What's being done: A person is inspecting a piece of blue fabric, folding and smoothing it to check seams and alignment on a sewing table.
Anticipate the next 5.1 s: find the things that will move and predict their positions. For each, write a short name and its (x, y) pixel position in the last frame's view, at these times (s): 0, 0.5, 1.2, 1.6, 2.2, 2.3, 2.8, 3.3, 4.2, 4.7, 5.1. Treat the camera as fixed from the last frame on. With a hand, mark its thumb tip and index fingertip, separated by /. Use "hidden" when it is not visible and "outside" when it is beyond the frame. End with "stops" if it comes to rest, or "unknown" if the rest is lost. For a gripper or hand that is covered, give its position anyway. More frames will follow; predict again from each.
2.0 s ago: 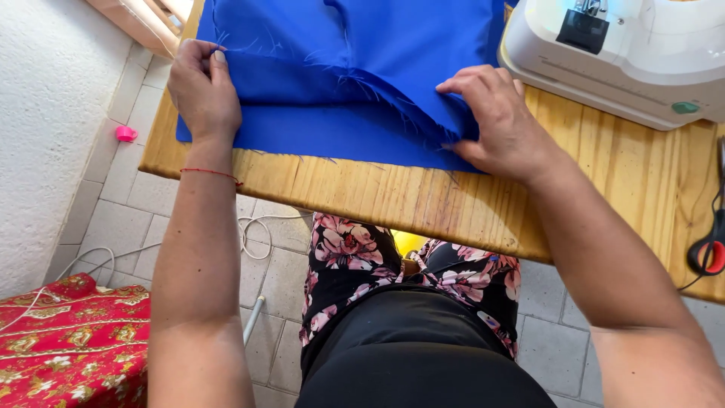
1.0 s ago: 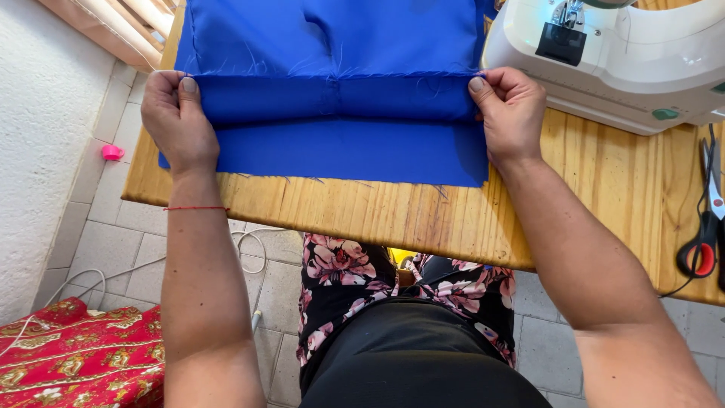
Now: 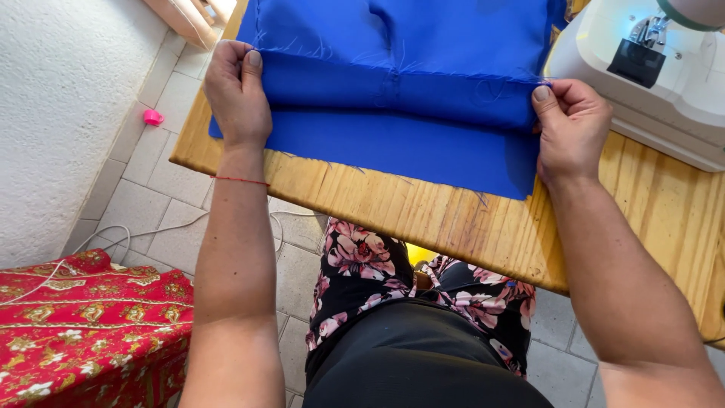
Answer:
left hand: (251, 53)/(255, 62) (262, 54)/(264, 61) (230, 124)/(189, 88) (288, 123)/(286, 119) (264, 75)/(255, 78) (263, 75)/(252, 78) (262, 77)/(254, 83) stops

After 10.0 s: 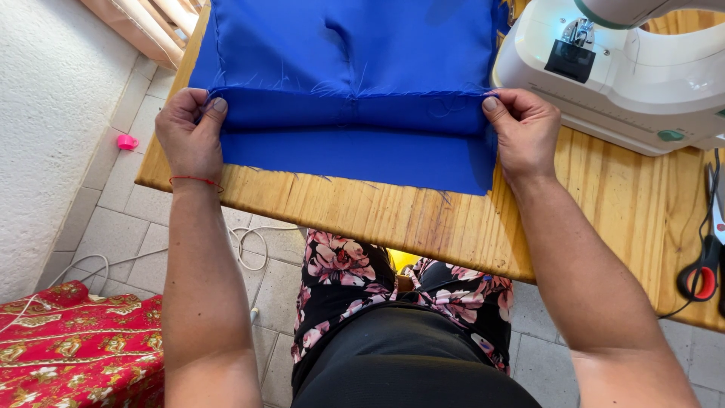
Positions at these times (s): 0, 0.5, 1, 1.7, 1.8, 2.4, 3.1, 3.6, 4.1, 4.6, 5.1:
blue sewn fabric garment: (352, 63) (352, 63) (351, 62) (351, 62) (352, 62) (356, 64) (356, 70) (347, 108) (332, 99) (328, 99) (329, 106)
left hand: (221, 94)/(219, 101) (220, 96)/(218, 103) (217, 97)/(214, 100) (219, 98)/(214, 97) (221, 100)/(214, 99) (221, 98)/(216, 101) (227, 102)/(221, 101) (213, 171)/(223, 168) (194, 130)/(202, 138) (190, 138)/(199, 140) (192, 137)/(211, 140)
right hand: (483, 94)/(484, 91) (484, 93)/(486, 90) (479, 106)/(489, 87) (490, 97)/(497, 93) (493, 95)/(498, 93) (497, 89)/(503, 92) (495, 98)/(502, 95) (480, 175)/(474, 182) (464, 146)/(446, 155) (447, 159)/(432, 170) (449, 160)/(436, 172)

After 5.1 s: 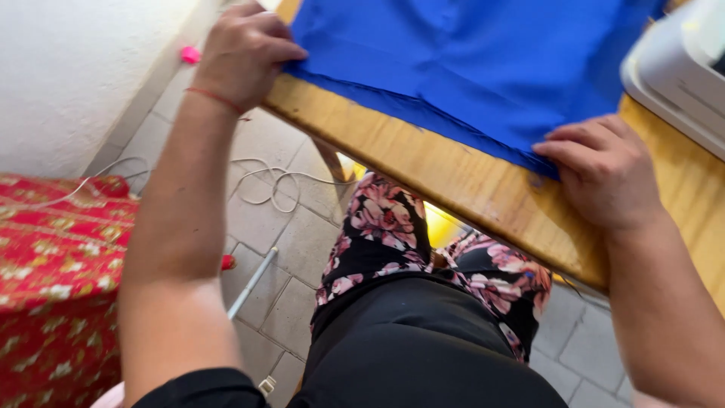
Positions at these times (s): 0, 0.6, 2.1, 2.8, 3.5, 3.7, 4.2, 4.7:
blue sewn fabric garment: (447, 48) (445, 59) (465, 25) (465, 26) (455, 47) (456, 48) (462, 48) (462, 48)
left hand: (290, 49)/(307, 57) (284, 51)/(308, 62) (291, 61)/(308, 67) (287, 61)/(310, 68) (289, 60)/(310, 65) (293, 63)/(311, 65) (307, 38)/(331, 6) unknown
right hand: (559, 139)/(538, 149) (556, 148)/(546, 157) (564, 154)/(553, 159) (563, 152)/(553, 155) (572, 146)/(554, 154) (576, 147)/(554, 154) (675, 130)/(656, 112) (696, 109)/(682, 106)

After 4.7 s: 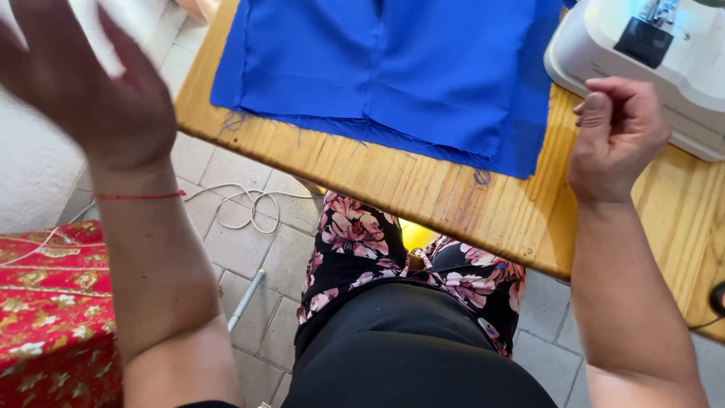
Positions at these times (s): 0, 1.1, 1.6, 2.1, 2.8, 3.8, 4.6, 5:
blue sewn fabric garment: (378, 59) (384, 32) (389, 19) (389, 18) (383, 48) (378, 61) (385, 55) (410, 53)
right hand: (597, 92)/(588, 89) (477, 148)/(482, 139) (480, 144)/(483, 139) (484, 140)/(486, 141) (486, 139)/(486, 139) (497, 138)/(488, 143) (512, 127)/(501, 120) (518, 117)/(506, 109)

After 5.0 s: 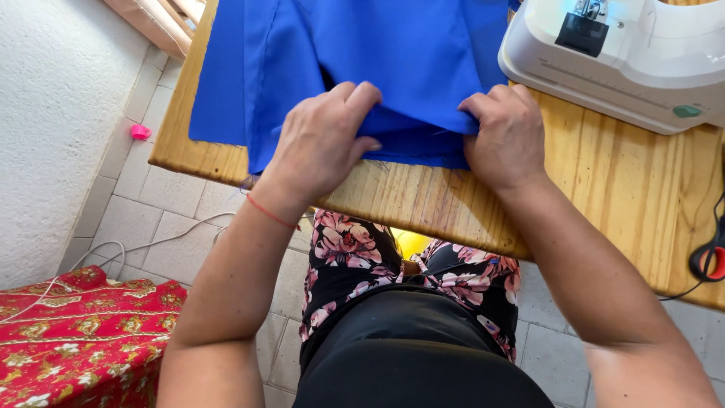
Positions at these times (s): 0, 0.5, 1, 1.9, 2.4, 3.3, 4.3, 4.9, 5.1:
blue sewn fabric garment: (368, 68) (349, 91) (395, 120) outside (328, 10) outside (361, 86) (360, 85) (362, 79)
left hand: (370, 132)/(364, 105) (297, 86)/(306, 75) (303, 32)/(324, 42) (295, 72)/outside (211, 19)/(179, 0) outside (245, 160)/(261, 153) (221, 166)/(247, 163) (236, 56)/(202, 65)
right hand: (478, 115)/(466, 109) (406, 82)/(397, 84) (349, 77)/(367, 84) outside outside unknown

